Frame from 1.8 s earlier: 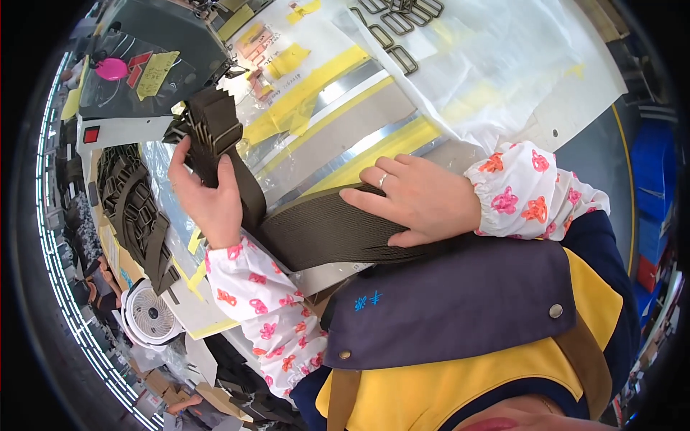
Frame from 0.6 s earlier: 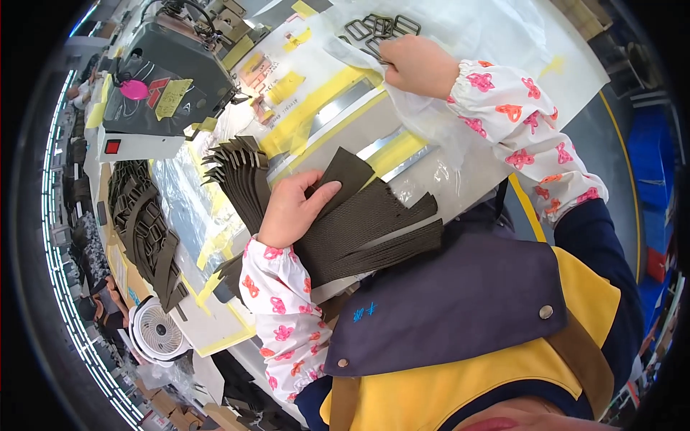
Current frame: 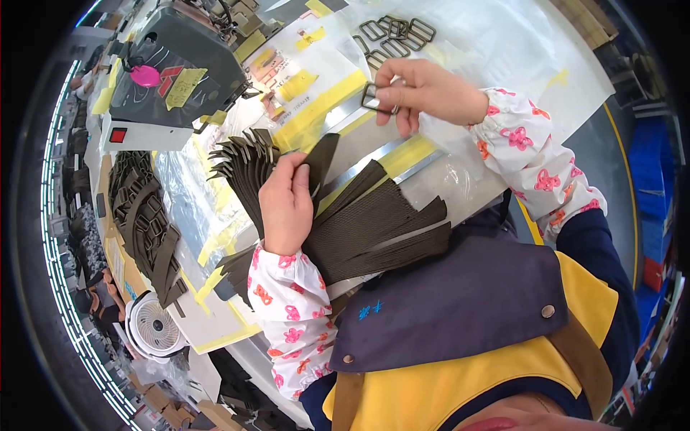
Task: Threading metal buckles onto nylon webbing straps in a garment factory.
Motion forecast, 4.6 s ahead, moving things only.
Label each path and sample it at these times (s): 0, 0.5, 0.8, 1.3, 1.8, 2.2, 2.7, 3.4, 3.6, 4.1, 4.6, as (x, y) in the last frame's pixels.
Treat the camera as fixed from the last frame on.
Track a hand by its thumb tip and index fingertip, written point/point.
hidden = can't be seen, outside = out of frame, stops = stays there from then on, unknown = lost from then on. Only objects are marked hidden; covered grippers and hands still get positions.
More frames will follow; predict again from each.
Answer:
bundle of olive webbing straps: (329, 226) (325, 231) (318, 234) (313, 234) (313, 236) (319, 235) (325, 233) (334, 237) (331, 230) (327, 236) (327, 239)
metal slider buckle: (379, 99) (344, 184) (353, 148) (321, 185) (298, 184) (295, 199) (290, 172) (291, 167) hidden hidden hidden
metal slider buckle: hidden hidden hidden hidden hidden hidden hidden (379, 27) (377, 32) (315, 166) (303, 183)
left hand: (302, 164)/(303, 159) (318, 170)/(318, 164) (286, 174)/(290, 161) (296, 174)/(302, 160) (289, 199)/(286, 197) (296, 201)/(290, 205) (290, 168)/(285, 164) (343, 189)/(335, 183) (307, 170)/(304, 163) (296, 176)/(301, 165) (300, 198)/(296, 196)
right hand: (381, 99)/(384, 102) (352, 187)/(350, 171) (357, 150)/(359, 141) (317, 170)/(316, 175) (303, 184)/(308, 177) (303, 191)/(308, 185) (341, 77)/(340, 71) (384, 25)/(389, 25) (391, 32)/(390, 30) (320, 157)/(318, 158) (300, 177)/(304, 168)

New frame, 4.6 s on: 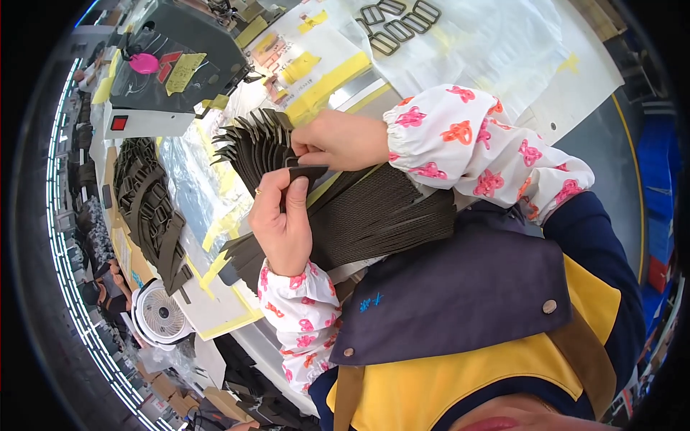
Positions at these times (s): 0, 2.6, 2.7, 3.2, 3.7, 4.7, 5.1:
metal slider buckle: (305, 165) (298, 135) (298, 135) (298, 135) (298, 135) hidden hidden
metal slider buckle: hidden (329, 174) (319, 168) (306, 177) (323, 180) (322, 153) hidden
metal slider buckle: hidden hidden hidden hidden hidden (390, 31) (361, 122)
left hand: (301, 179)/(297, 178) (305, 165)/(307, 150) (317, 171)/(309, 156) (299, 188)/(295, 193) (325, 183)/(314, 166) (350, 181)/(351, 178) (297, 169)/(300, 164)
right hand: (302, 159)/(306, 150) (325, 157)/(326, 162) (320, 158)/(320, 159) (316, 177)/(324, 171) (325, 151)/(326, 146) (406, 26)/(408, 29) (354, 104)/(357, 108)

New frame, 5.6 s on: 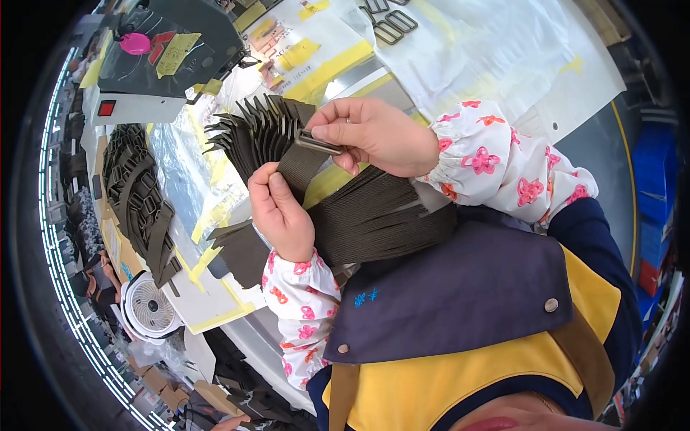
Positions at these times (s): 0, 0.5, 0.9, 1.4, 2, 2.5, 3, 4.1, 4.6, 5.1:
metal slider buckle: (320, 142) (324, 172) (304, 171) (297, 181) (319, 156) (293, 136) (296, 134) (296, 134) (296, 134) hidden
metal slider buckle: hidden hidden hidden hidden hidden hidden (393, 30) (316, 159) (305, 174) (312, 178)
left hand: (275, 173)/(279, 163) (304, 175)/(299, 158) (294, 190)/(291, 190) (292, 191)/(284, 196) (316, 168)/(305, 162) (286, 154)/(274, 146) (351, 176)/(348, 172) (308, 175)/(300, 165) (302, 188)/(295, 193) (309, 177)/(296, 162)
right hand: (318, 130)/(314, 135) (325, 154)/(311, 154) (304, 165)/(299, 155) (312, 180)/(315, 167) (328, 115)/(324, 110) (399, 21)/(402, 15) (407, 23)/(402, 29) (317, 155)/(312, 152) (317, 175)/(324, 165) (319, 168)/(322, 162)

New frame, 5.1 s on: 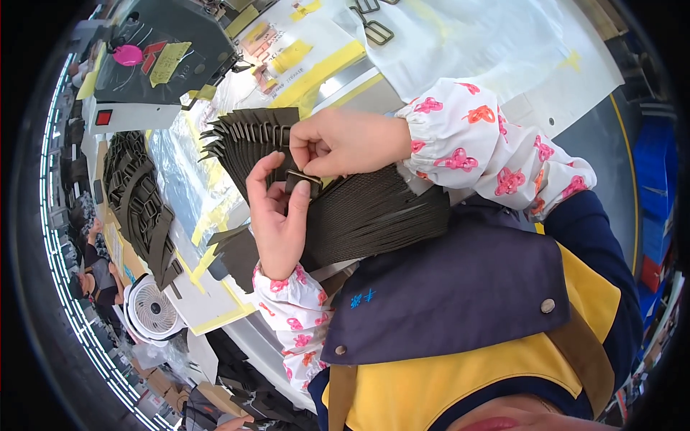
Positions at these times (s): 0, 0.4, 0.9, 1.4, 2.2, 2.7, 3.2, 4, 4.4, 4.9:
bundle of olive webbing straps: (323, 215) (330, 216) (333, 216) (325, 217) (322, 220) (322, 216) (322, 218) (304, 213) (330, 211) (325, 210)
metal slider buckle: (303, 181) (303, 134) (298, 136) (298, 136) (298, 136) (298, 136) (298, 136) hidden hidden hidden
metal slider buckle: hidden hidden (366, 19) (342, 74) (324, 175) (308, 175) (300, 181) (307, 135) stops
left hand: (302, 180)/(288, 165) (314, 159)/(309, 146) (345, 176)/(344, 169) (296, 163)/(293, 158) (303, 172)/(304, 158) (300, 192)/(297, 192) (296, 185)/(290, 184) (348, 182)/(341, 175) (348, 177)/(346, 173) (317, 162)/(316, 154)
right hand: (311, 171)/(314, 164) (360, 27)/(361, 22) (378, 29)/(380, 27) (353, 62)/(341, 70) (321, 161)/(324, 166) (309, 171)/(313, 160) (313, 181)/(317, 174) outside outside (371, 131)/(366, 126)

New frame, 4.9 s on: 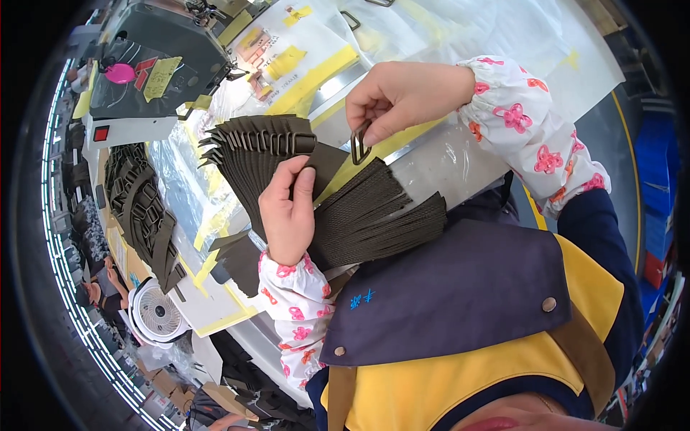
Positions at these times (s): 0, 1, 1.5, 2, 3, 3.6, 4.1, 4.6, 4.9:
metal slider buckle: (361, 142) (301, 189) (303, 198) (299, 156) (305, 158) (305, 158) (305, 158) hidden hidden
metal slider buckle: (379, 2) hidden hidden hidden (359, 100) (332, 145) (319, 199) (300, 194) (299, 201)
left hand: (314, 169)/(314, 160) (301, 204)/(295, 203) (299, 194)/(285, 183) (298, 167)/(293, 156) (354, 183)/(351, 175) (296, 182)/(297, 174) (302, 196)/(297, 182) (302, 209)/(295, 211) (298, 204)/(292, 204)
right hand: (366, 138)/(362, 132) (310, 183)/(319, 174) (317, 189)/(320, 182) (363, 6)/(368, 8) (364, 92)/(364, 98) (340, 131)/(325, 141) (319, 185)/(319, 183) (315, 192)/(322, 182) (315, 201)/(321, 188)

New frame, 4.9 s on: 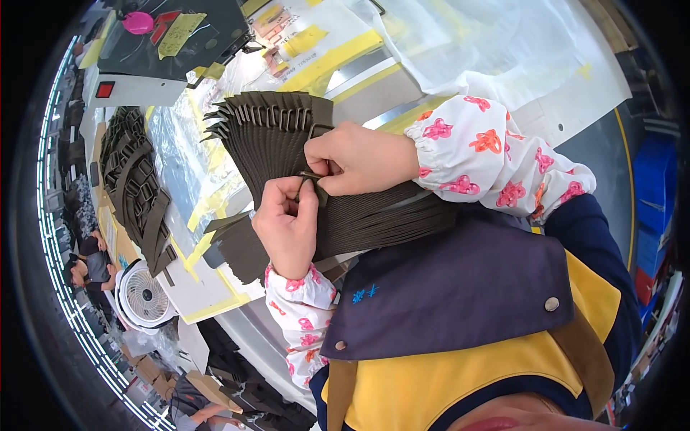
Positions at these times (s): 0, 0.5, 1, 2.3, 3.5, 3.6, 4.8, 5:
bundle of olive webbing straps: (327, 208) (333, 202) (327, 199) (336, 200) (331, 205) (330, 206) (333, 200) (343, 176)
metal slider buckle: (310, 179) (323, 135) (323, 132) (323, 132) hidden hidden hidden hidden
metal slider buckle: (376, 6) (372, 4) (368, 1) (385, 95) (319, 170) (316, 168) (327, 162) (346, 165)
translucent plastic bag: (480, 38) (480, 38) (480, 38) (480, 38) (480, 38) (480, 38) (480, 38) (483, 22)
left hand: (307, 184)/(300, 184) (326, 157)/(318, 139) (332, 165)/(327, 153) (330, 146)/(332, 145) (302, 159)/(307, 153) (307, 161)/(306, 153) (327, 166)/(313, 148) (360, 164)/(355, 133)
right hand: (325, 181)/(332, 169) (355, 35)/(354, 26) (368, 6)/outside (382, 68)/(375, 66) (326, 157)/(319, 159) (325, 156)/(317, 155) (380, 135)/(373, 121) (460, 81)/(452, 64)

